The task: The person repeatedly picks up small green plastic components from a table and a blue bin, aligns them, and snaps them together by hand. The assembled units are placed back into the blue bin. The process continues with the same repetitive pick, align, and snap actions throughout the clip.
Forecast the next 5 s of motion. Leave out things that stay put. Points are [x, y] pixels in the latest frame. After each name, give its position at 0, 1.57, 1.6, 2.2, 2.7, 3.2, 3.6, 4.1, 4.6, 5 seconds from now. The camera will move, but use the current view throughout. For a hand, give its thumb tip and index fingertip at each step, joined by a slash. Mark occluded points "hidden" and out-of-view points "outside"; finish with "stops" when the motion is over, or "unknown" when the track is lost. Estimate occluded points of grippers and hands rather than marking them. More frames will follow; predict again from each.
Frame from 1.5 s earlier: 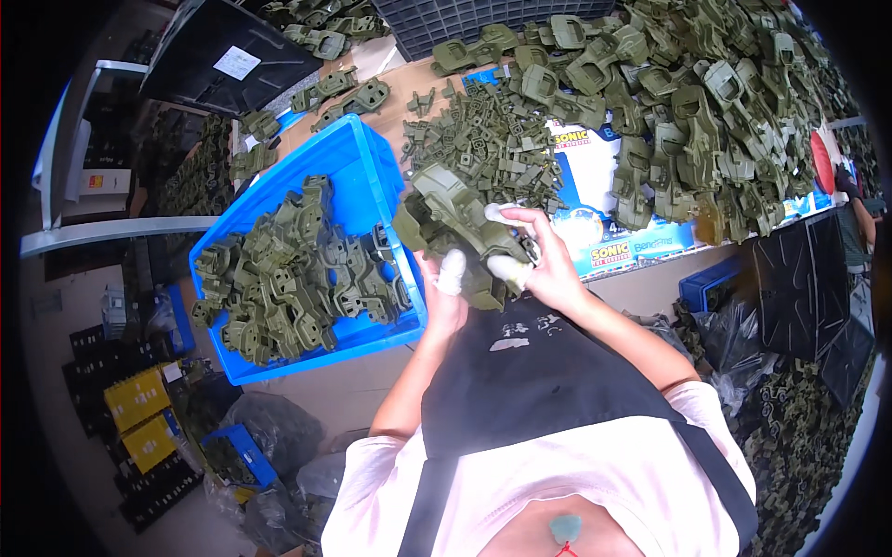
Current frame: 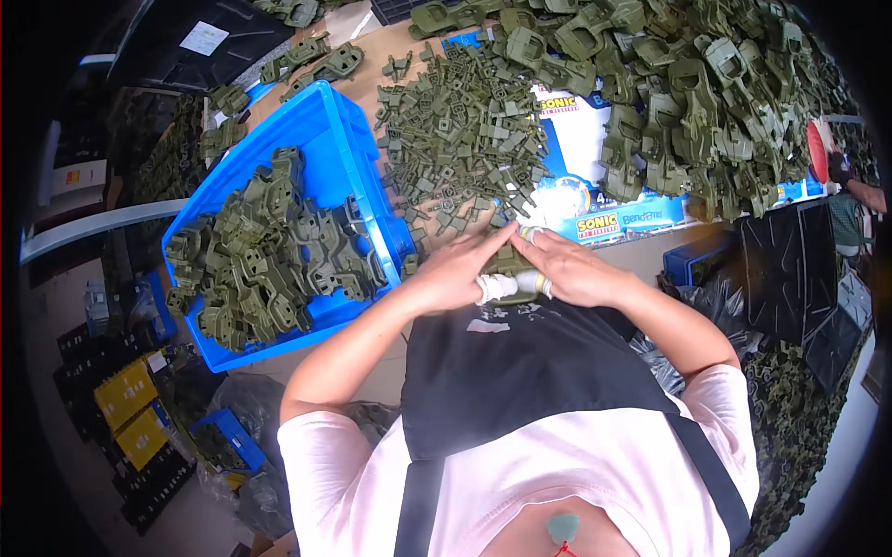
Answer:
green plastic toy vehicle body: [510, 270] [480, 206] [480, 210] [501, 220] [523, 151] hidden hidden hidden hidden hidden
green plastic body half: hidden hidden hidden hidden hidden [265, 184] [267, 191] [395, 182] [416, 199] [348, 238]
green plastic body half: hidden hidden hidden hidden hidden [266, 175] [275, 179] [418, 176] [434, 195] [501, 121]
left hand: [501, 282]/[515, 218] [487, 238]/[436, 161] [489, 235]/[445, 161] [476, 283]/[415, 185] [501, 205]/[439, 126] [267, 260]/[236, 247] [292, 202]/[281, 168] [412, 249]/[402, 217] [446, 241]/[381, 189] [335, 258]/[343, 219]
right hand: [545, 273]/[515, 230] [512, 208]/[508, 124] [511, 215]/[506, 128] [557, 238]/[539, 178] [580, 166]/[559, 107] [677, 16]/outside [559, 150]/[533, 118] [439, 222]/[419, 191] [468, 242]/[463, 152] [495, 195]/[481, 177]

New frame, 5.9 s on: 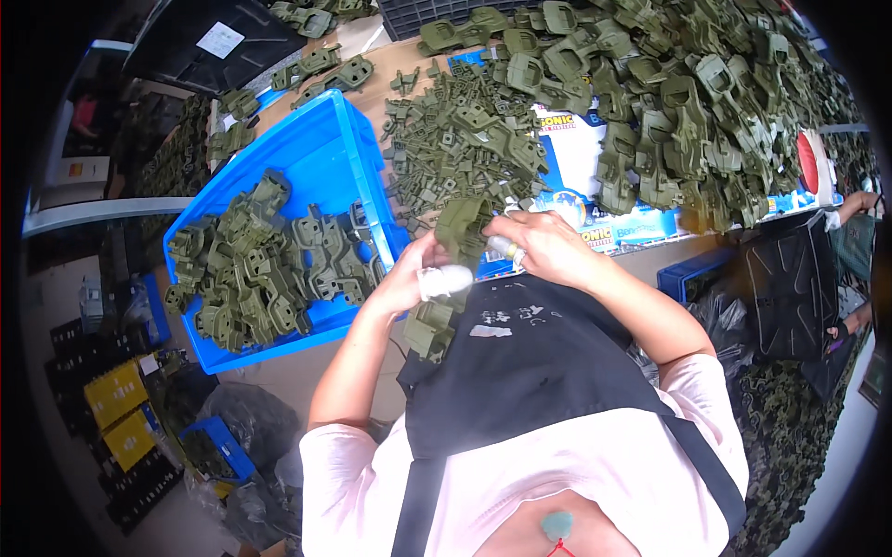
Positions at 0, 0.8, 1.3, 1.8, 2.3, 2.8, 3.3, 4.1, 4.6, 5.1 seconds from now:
green plastic body half: [446, 276] [428, 247] [460, 257] [492, 263] [493, 263] [487, 260] [434, 202] [453, 206] [528, 277] [510, 271]
green plastic body half: [502, 136] [502, 136] [502, 136] [502, 136] [502, 136] [502, 136] [481, 163] [458, 195] [524, 269] [510, 259]
small green plastic toy gun piece: hidden [551, 188] [536, 195] [515, 281] [513, 283] [502, 284] hidden hidden hidden hidden
left hand: [462, 277]/[462, 225] [411, 220]/[433, 207] [439, 222]/[467, 224] [496, 219]/[517, 226] [503, 219]/[521, 220] [482, 226]/[497, 228] [446, 200]/[414, 175] [432, 207]/[390, 176] [494, 282]/[539, 237] [466, 297]/[465, 216]
right hand: [516, 246]/[493, 233] [566, 194]/[558, 176] [540, 201]/[545, 190] [555, 294]/[520, 286] [549, 294]/[521, 290] [533, 291]/[504, 279] [517, 222]/[516, 180] [507, 241]/[496, 206] [546, 287]/[534, 245] [557, 288]/[548, 242]

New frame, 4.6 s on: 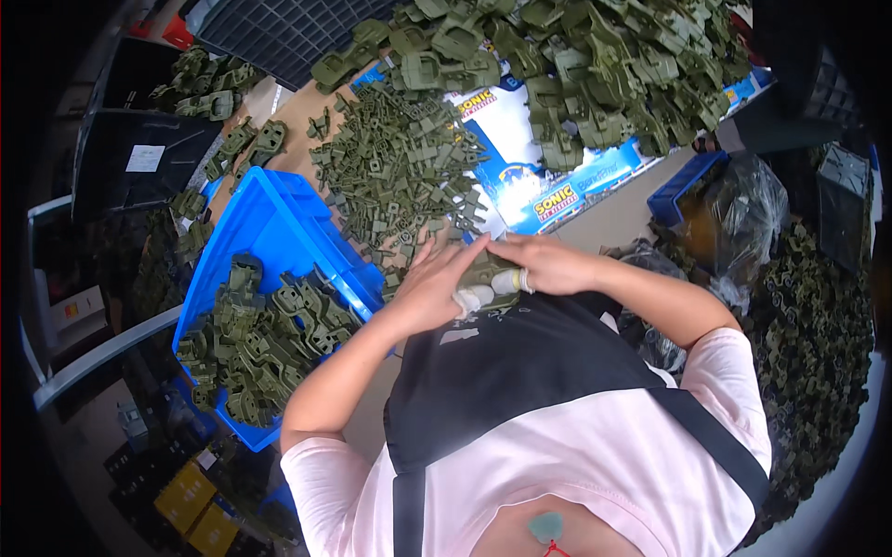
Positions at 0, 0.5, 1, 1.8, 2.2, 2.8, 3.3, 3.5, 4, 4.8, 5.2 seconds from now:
green plastic body half: [485, 278] [466, 281] [455, 265] [439, 271] [443, 264] [412, 9] [376, 21] stops
green plastic body half: [485, 267] [465, 265] [453, 256] [439, 258] [440, 249] [403, 4] [379, 14] stops
green plastic body half: hidden hidden hidden hidden hidden [221, 307] [234, 299] [236, 311] [356, 281] [352, 292] [392, 268]
green plastic body half: hidden hidden hidden hidden hidden [219, 297] [231, 291] [227, 303] [357, 266] [376, 169] [376, 169]
left hand: [460, 292]/[485, 233] [433, 319]/[406, 242] [452, 299]/[428, 237] [444, 276]/[414, 205] [419, 317]/[362, 241] [287, 333]/[252, 333] [259, 301]/[229, 294] [251, 334]/[212, 313] [401, 298]/[304, 278] [342, 308]/[361, 280] [375, 251]/[387, 221]
right hand: [512, 278]/[487, 240] [522, 276]/[500, 232] [473, 287]/[430, 241] [485, 286]/[437, 215] [510, 268]/[481, 203] [454, 13]/outside [454, 82]/[416, 66] [395, 166]/[349, 145] [406, 305]/[382, 234] [448, 127]/[430, 113] [443, 214]/[424, 196]

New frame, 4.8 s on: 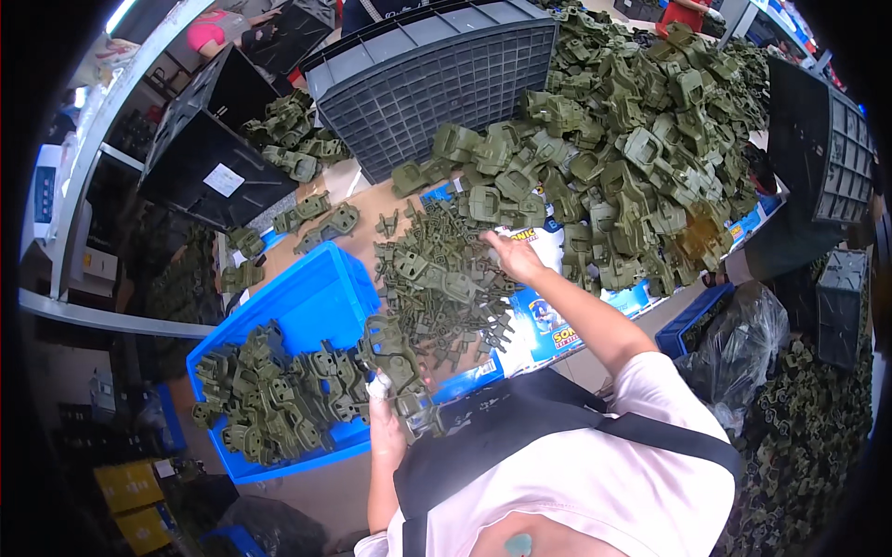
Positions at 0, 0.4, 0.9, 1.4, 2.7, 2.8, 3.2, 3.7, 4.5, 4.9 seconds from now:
green plastic body half: [399, 373] [437, 362] [451, 377] [418, 346] [466, 374] [469, 376] [479, 390] [397, 347] [419, 330] [501, 371]
green plastic body half: [435, 276] [435, 276] [435, 276] [435, 276] [435, 276] [435, 276] [435, 276] [430, 272] [424, 317] [498, 362]
left hand: [388, 384]/[405, 367] [428, 346]/[438, 324] [462, 375]/[458, 345] [405, 324]/[407, 308] [456, 338]/[477, 337] [460, 339]/[480, 337] [483, 351]/[492, 348] [381, 339]/[383, 325] [416, 325]/[391, 307] [481, 378]/[504, 330]
right hand: [495, 255]/[484, 240] [488, 330]/[476, 313] [490, 343]/[480, 336] [517, 266]/[513, 247] [524, 386]/[490, 385] [524, 389]/[492, 390] [514, 410]/[507, 408] [459, 307]/[450, 266] [474, 349]/[459, 321] [516, 370]/[497, 336]

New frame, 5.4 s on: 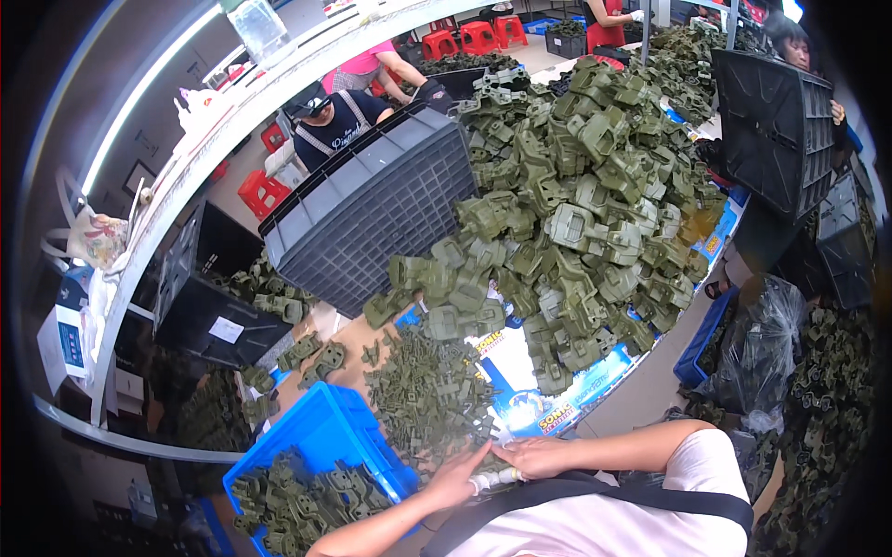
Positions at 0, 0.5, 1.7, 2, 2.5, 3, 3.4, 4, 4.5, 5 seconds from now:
green plastic body half: [495, 473] [495, 459] [477, 461] [485, 463] [451, 436] [492, 468] [472, 462] [462, 417] [433, 436] [503, 182]
green plastic body half: [492, 465] [490, 449] [462, 457] [470, 458] [454, 426] [501, 462] [481, 456] [474, 413] [436, 429] [498, 177]
left hand: [475, 482]/[488, 440] [487, 470]/[477, 422] [482, 477]/[465, 444] [486, 477]/[464, 448] [412, 434]/[406, 407] [480, 470]/[486, 434] [442, 479]/[404, 417] [456, 405]/[464, 383] [457, 453]/[432, 426] [375, 473]/[357, 455]
right hand: [516, 469]/[491, 447] [513, 449]/[492, 433] [485, 469]/[445, 435] [490, 471]/[446, 437] [457, 436]/[446, 385] [518, 475]/[495, 436] [519, 487]/[514, 440] [506, 467]/[518, 424] [474, 483]/[470, 429] [517, 198]/[511, 161]

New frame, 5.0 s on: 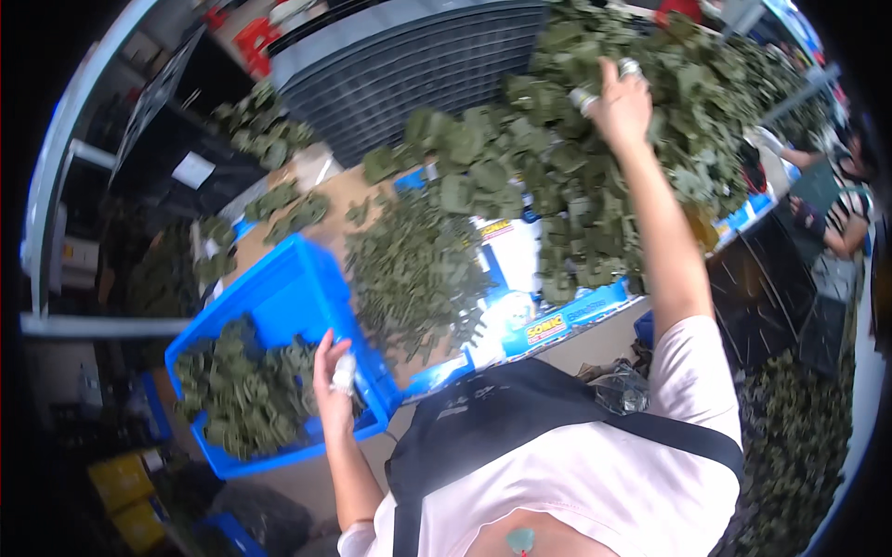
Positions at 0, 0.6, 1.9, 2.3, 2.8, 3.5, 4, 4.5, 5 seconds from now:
green plastic body half: hidden [252, 397] [351, 352] [393, 357] [420, 360] [429, 384] [393, 342] [418, 367] [441, 366]
green plastic body half: hidden [255, 384] [437, 307] [416, 310] [392, 313] stops
small green plastic toy gun piece: hidden hidden hidden hidden [506, 276] [506, 276] [506, 273] [495, 386] [457, 387]
left hand: [350, 358]/[330, 332] [287, 389]/[246, 369] [370, 370]/[329, 337] [367, 332]/[398, 325] [428, 341]/[431, 315] [445, 392]/[444, 352] [373, 308]/[394, 302] [401, 334]/[426, 329] [439, 335]/[454, 332]
right hand: [592, 97]/[604, 61] [560, 153]/[541, 131] [463, 346]/[457, 293] [487, 285]/[477, 275] [470, 335]/[461, 315] [485, 364]/[458, 353] [515, 257]/[511, 244] [520, 388]/[499, 378] [486, 392]/[469, 390]

